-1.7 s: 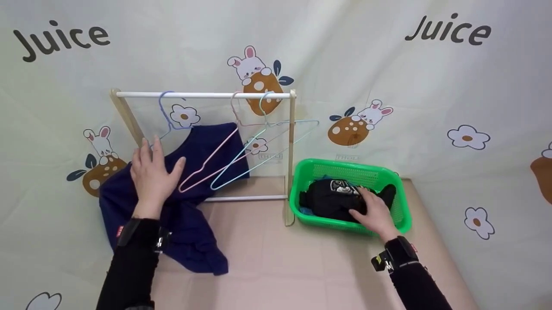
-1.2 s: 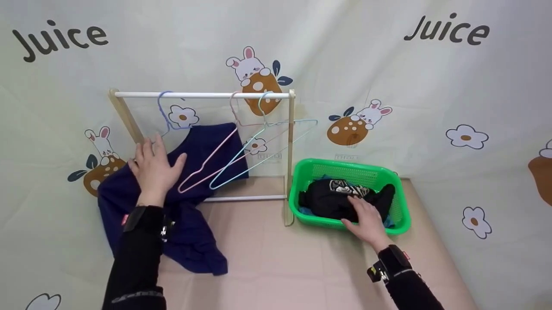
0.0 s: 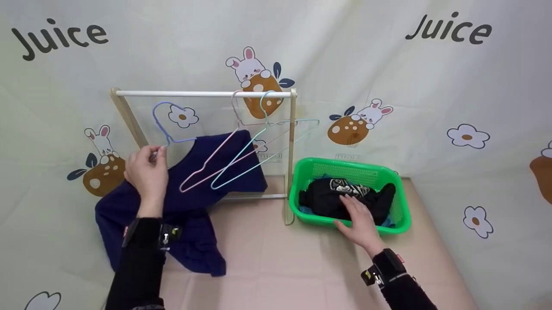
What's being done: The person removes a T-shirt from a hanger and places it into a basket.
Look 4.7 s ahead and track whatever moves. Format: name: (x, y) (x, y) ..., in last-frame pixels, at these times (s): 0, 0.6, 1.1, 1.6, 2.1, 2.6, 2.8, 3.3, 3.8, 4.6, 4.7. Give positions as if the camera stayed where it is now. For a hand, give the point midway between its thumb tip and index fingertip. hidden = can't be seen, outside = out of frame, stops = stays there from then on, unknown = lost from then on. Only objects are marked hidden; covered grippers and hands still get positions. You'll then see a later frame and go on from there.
navy blue T-shirt: (185, 198) (195, 213) (207, 224) (217, 231) (233, 235) (251, 240) (253, 241) (251, 232) stops
blue wire hanger: (169, 140) (183, 174) (186, 195) (207, 217) (231, 225) (254, 228) (257, 226) (245, 215) (243, 207) (232, 202) (229, 199)
left hand: (158, 151) (176, 183) (184, 206) (202, 224) (227, 230) (248, 231) (248, 228) (234, 218) (231, 212) (224, 210) (223, 209)
right hand: (335, 212) (327, 215) (326, 216) (319, 219) (299, 227) (293, 234) (298, 236) (318, 221) (330, 214) stops

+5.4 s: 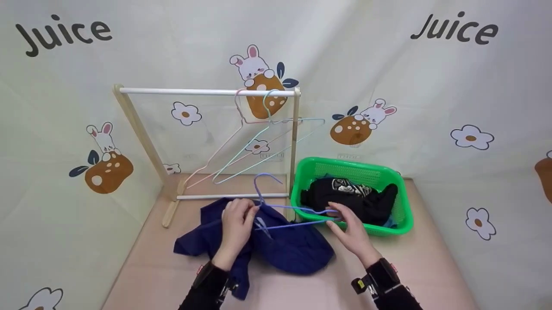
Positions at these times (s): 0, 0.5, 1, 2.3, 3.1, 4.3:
blue wire hanger: (262, 203) (274, 204) (305, 196) (282, 189) (184, 145) (181, 121)
left hand: (252, 211) (262, 211) (250, 212) (213, 204) (141, 198) (130, 174)
right hand: (324, 217) (330, 220) (359, 216) (360, 206) (360, 211) (337, 220)

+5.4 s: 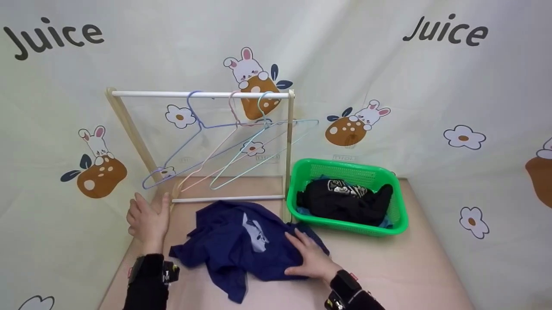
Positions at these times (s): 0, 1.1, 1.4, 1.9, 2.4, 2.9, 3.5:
navy blue T-shirt: (247, 246) (243, 246) (242, 239) (255, 227) (316, 162) (364, 146) (338, 189)
left hand: (146, 196) (180, 219) (195, 222) (211, 224) (232, 234) (236, 235) (237, 237)
right hand: (283, 254) (279, 253) (276, 231) (284, 189) (348, 126) (377, 113) (342, 178)

